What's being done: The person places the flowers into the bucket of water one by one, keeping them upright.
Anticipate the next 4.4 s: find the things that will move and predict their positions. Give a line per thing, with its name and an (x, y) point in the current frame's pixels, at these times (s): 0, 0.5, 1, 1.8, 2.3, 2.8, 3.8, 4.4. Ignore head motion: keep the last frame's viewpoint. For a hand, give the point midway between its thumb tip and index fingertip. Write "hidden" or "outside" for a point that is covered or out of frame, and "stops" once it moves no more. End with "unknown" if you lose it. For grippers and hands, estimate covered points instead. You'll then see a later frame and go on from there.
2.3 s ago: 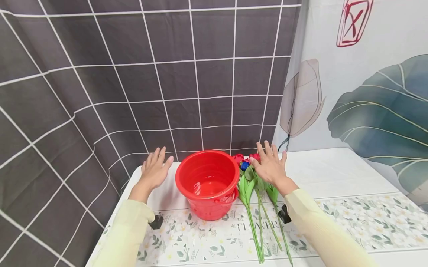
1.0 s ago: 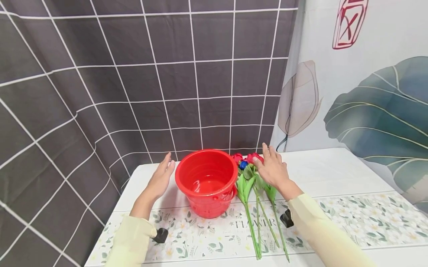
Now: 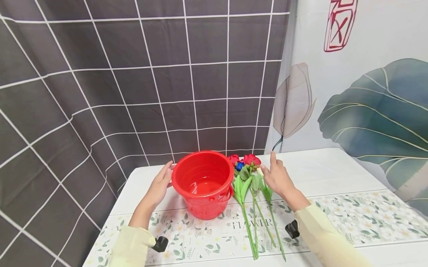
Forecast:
right hand: (272, 159) (273, 167) (275, 176) (276, 188) (274, 195) (274, 198) (279, 197) (275, 198)

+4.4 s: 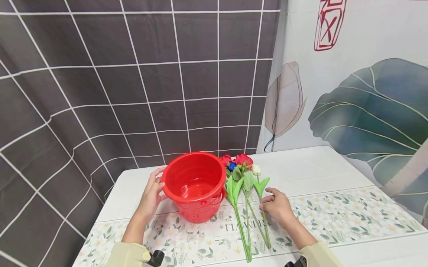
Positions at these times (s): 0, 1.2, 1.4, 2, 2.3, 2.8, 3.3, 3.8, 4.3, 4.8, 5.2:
white tulip: (260, 196) (264, 180) (265, 177) (264, 168) (262, 162) (255, 149) (247, 137) (241, 131) (234, 126) (226, 127) (221, 128)
right hand: (267, 199) (268, 186) (268, 184) (266, 175) (264, 169) (257, 158) (249, 147) (242, 141) (234, 136) (227, 136) (222, 138)

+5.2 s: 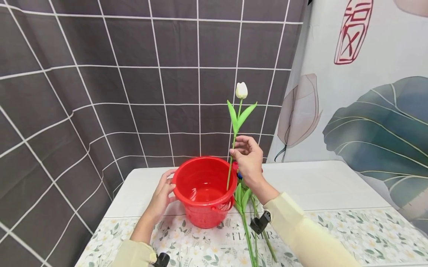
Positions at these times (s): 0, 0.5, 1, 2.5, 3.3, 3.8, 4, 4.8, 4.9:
white tulip: (235, 134) (231, 141) (227, 146) (208, 172) stops
right hand: (236, 144) (233, 151) (229, 156) (249, 162) (261, 180) (259, 194) (258, 200) (256, 213) (256, 214)

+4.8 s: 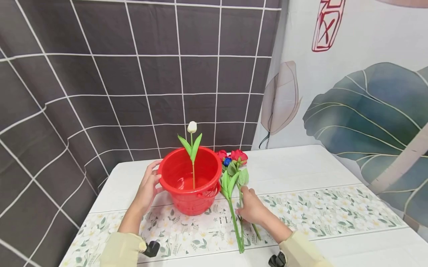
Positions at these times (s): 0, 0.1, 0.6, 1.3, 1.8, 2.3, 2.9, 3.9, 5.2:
red rose: (240, 188) (240, 188) (239, 187) (241, 185) (242, 179) (248, 161) (245, 140) (234, 124) (213, 125)
right hand: (242, 200) (242, 200) (242, 204) (246, 192) (244, 188) (246, 176) (243, 160) (229, 142) (212, 150)

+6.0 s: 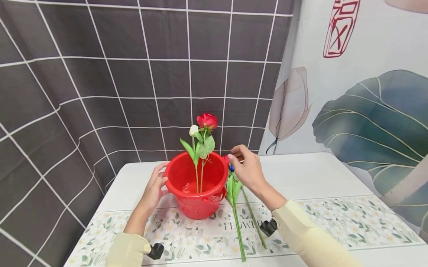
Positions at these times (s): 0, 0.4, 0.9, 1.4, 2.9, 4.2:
right hand: (232, 156) (246, 160) (253, 177) (256, 191) (255, 206) (247, 200)

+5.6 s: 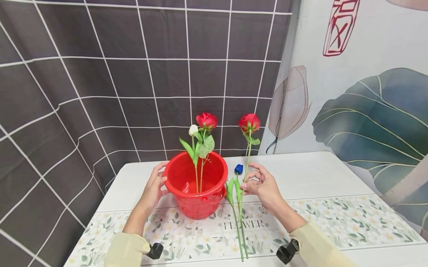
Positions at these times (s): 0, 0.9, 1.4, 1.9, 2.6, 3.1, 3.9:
red rose: (247, 167) (242, 149) (241, 142) (241, 133) (237, 126) (229, 130) (190, 158)
right hand: (248, 175) (241, 159) (239, 152) (237, 145) (233, 142) (225, 149) (216, 165)

